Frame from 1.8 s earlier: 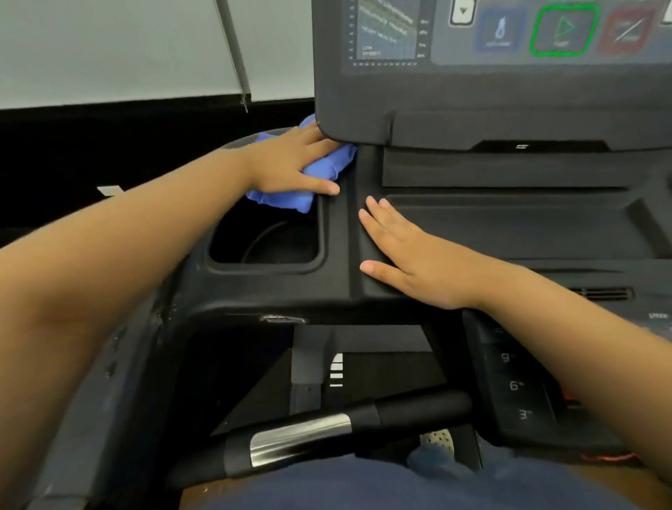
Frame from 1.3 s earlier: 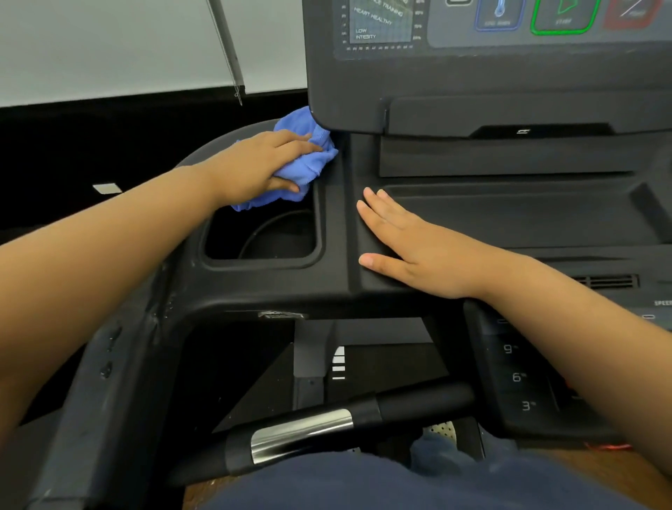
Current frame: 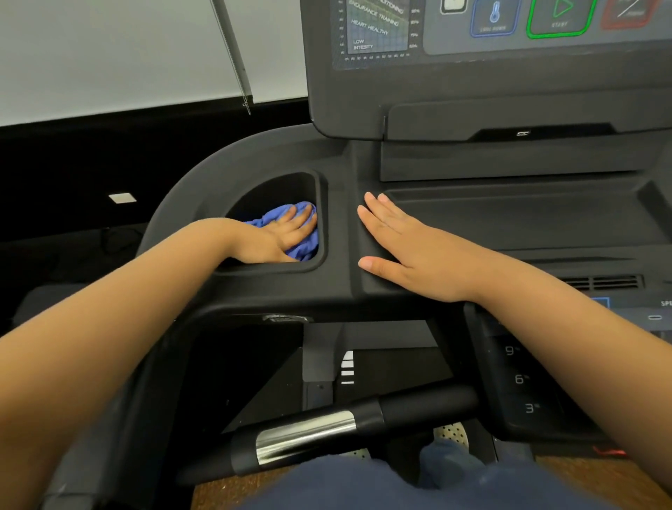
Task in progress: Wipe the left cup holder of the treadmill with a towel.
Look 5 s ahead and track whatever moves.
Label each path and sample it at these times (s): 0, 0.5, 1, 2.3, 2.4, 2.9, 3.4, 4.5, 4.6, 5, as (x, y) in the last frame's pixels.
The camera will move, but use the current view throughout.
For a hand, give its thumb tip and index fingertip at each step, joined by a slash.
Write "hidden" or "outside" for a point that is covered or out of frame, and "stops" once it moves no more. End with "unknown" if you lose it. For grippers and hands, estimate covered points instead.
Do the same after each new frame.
blue towel: (288, 230) (274, 250) (298, 243) (287, 293) (312, 286) (334, 171) (250, 163) (250, 149) (258, 145) (183, 300)
left hand: (306, 258)/(314, 212) (299, 262)/(270, 270) (304, 251)/(316, 223) (323, 322)/(332, 273) (370, 315)/(359, 248) (351, 184)/(345, 151) (242, 179)/(254, 141) (262, 157)/(253, 129) (266, 151)/(264, 128) (182, 324)/(199, 291)
right hand: (361, 260)/(359, 203) (363, 260)/(357, 203) (361, 260)/(355, 204) (361, 261)/(356, 203) (363, 259)/(355, 205) (375, 245)/(363, 205) (377, 245)/(363, 204) (368, 254)/(355, 204) stops

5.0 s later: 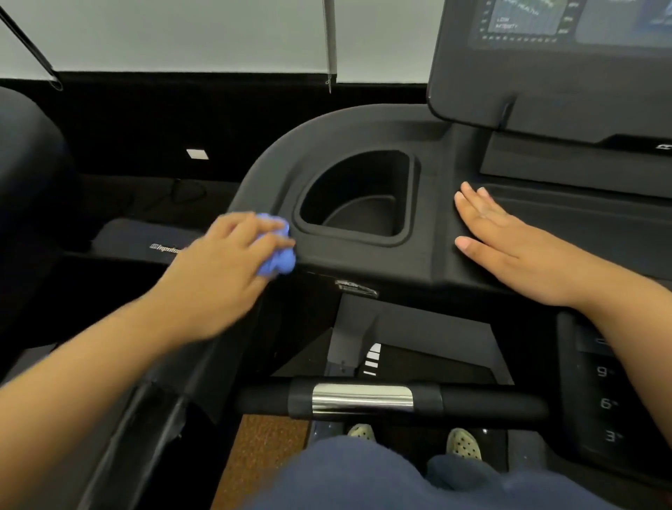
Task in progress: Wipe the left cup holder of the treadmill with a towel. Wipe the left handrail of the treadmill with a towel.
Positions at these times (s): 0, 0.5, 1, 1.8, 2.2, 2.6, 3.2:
blue towel: (272, 247) (284, 253) (266, 279) (257, 229) (295, 149) (289, 154) (208, 310)
left hand: (270, 268)/(285, 243) (276, 285)/(324, 297) (268, 305)/(303, 278) (277, 243)/(262, 195) (311, 162)/(302, 125) (308, 170)/(297, 130) (226, 342)/(223, 276)
right hand: (457, 241)/(450, 192) (455, 242)/(455, 189) (455, 245)/(451, 194) (452, 243)/(455, 193) (451, 243)/(454, 194) (448, 240)/(454, 195) (192, 307)/(209, 249)

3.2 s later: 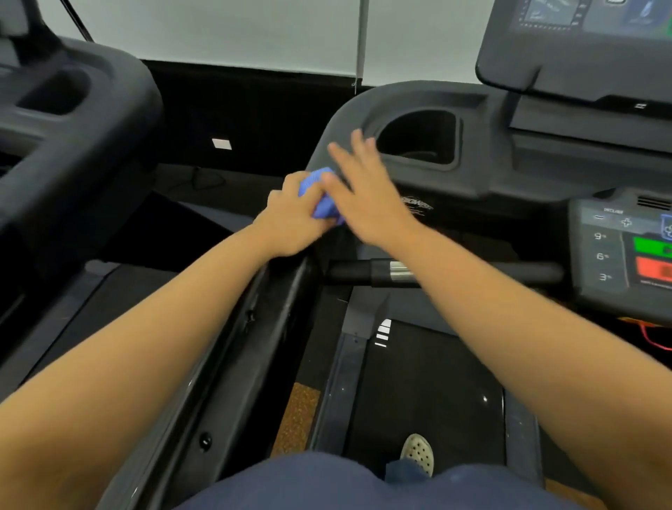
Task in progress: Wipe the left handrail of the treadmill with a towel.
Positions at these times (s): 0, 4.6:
blue towel: (321, 196) outside
left hand: (337, 215)/(331, 175) (222, 381)/(251, 409)
right hand: (328, 177)/(334, 145) outside

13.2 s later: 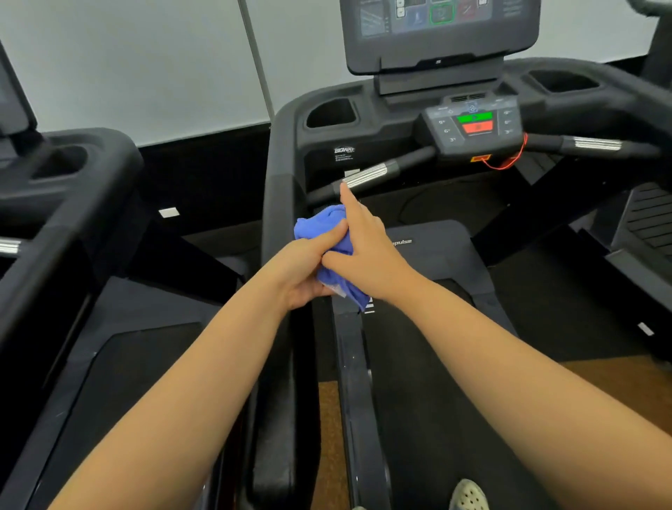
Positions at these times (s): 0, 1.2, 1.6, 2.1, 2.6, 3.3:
blue towel: (331, 247) (563, 196) (570, 146) (660, 103) outside outside
left hand: (344, 230)/(357, 239) (550, 178)/(538, 178) (562, 122)/(556, 123) (649, 79)/(650, 79) outside outside
right hand: (322, 254)/(341, 184) (585, 178)/(561, 177) (593, 125)/(572, 127) outside outside outside

